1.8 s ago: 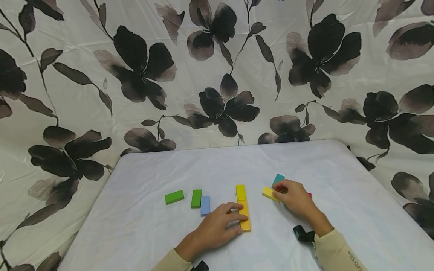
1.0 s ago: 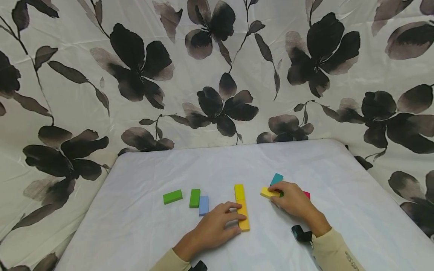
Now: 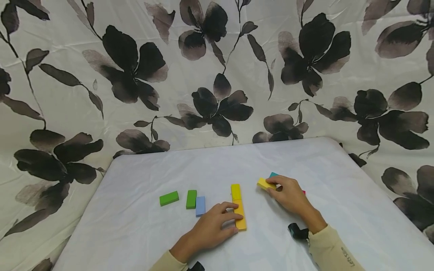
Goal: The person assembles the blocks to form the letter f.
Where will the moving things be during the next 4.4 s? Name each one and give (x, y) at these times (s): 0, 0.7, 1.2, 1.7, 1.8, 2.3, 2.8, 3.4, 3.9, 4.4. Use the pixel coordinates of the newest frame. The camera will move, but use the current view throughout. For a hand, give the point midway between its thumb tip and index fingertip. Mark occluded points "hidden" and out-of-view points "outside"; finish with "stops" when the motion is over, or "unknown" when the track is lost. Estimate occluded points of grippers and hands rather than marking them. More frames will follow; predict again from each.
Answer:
pale yellow rectangular block: (267, 185) (261, 185) (261, 183) (257, 183) (256, 183) (253, 183) (247, 184) (248, 186) stops
right hand: (259, 185) (255, 184) (255, 181) (251, 182) (250, 181) (247, 180) (242, 180) (243, 182) stops

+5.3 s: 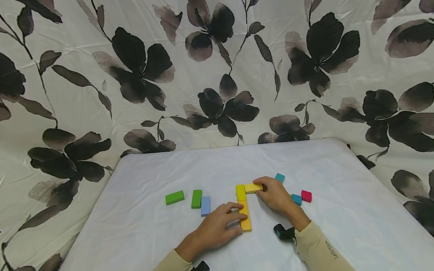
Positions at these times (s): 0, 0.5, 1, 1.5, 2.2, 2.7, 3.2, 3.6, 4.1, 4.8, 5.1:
left hand: (240, 223) (240, 222) (239, 222) (239, 223) (237, 218) (224, 207) (206, 197) (201, 198) (203, 203) stops
right hand: (248, 186) (248, 187) (247, 187) (248, 186) (246, 193) (240, 200) (236, 207) (236, 211) stops

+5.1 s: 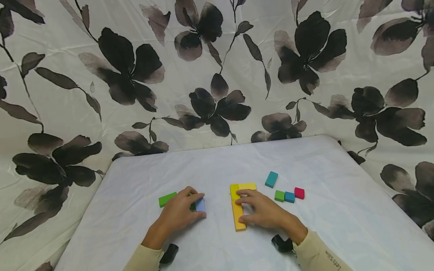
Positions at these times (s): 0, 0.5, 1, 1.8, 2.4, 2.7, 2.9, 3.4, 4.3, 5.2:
light blue rectangular block: (200, 206) (200, 206) (199, 206) (201, 208) (203, 207) (207, 206) (208, 205) (211, 202) (212, 193) (218, 189)
left hand: (200, 204) (200, 204) (199, 203) (202, 203) (202, 204) (204, 202) (203, 201) (208, 200) (208, 192) (215, 188)

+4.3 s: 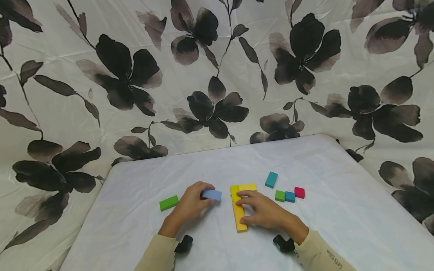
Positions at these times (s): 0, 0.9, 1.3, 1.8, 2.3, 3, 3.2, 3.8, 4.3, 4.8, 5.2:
light blue rectangular block: (212, 195) (218, 191) (220, 190) stops
left hand: (208, 194) (215, 190) (217, 189) stops

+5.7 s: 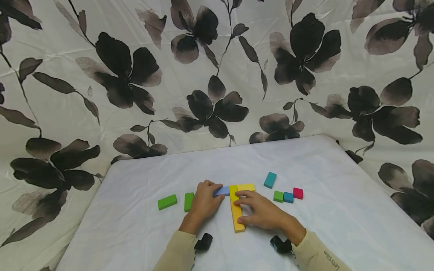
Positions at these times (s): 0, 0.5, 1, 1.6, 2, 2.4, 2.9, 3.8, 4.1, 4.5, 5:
green rectangular block: (167, 202) (167, 202) (167, 202) (167, 202) (167, 202) (167, 202) (168, 202) (167, 197) (170, 194) (172, 192) (183, 192)
left hand: (218, 190) (214, 187) (199, 183) (173, 183) (161, 187) (160, 192) (164, 196) (166, 194) (167, 190) (169, 182) (181, 183)

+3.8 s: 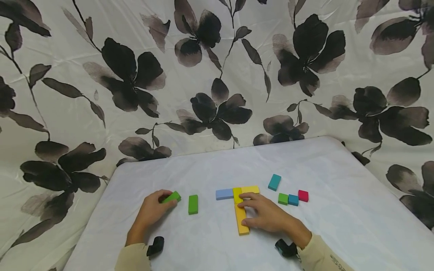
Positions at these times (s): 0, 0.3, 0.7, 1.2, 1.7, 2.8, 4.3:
green rectangular block: (172, 199) (174, 196) (176, 194) (186, 194) (195, 188) (213, 178) (226, 178)
left hand: (170, 196) (171, 192) (173, 184) (185, 185) (194, 179) (207, 172) (219, 172)

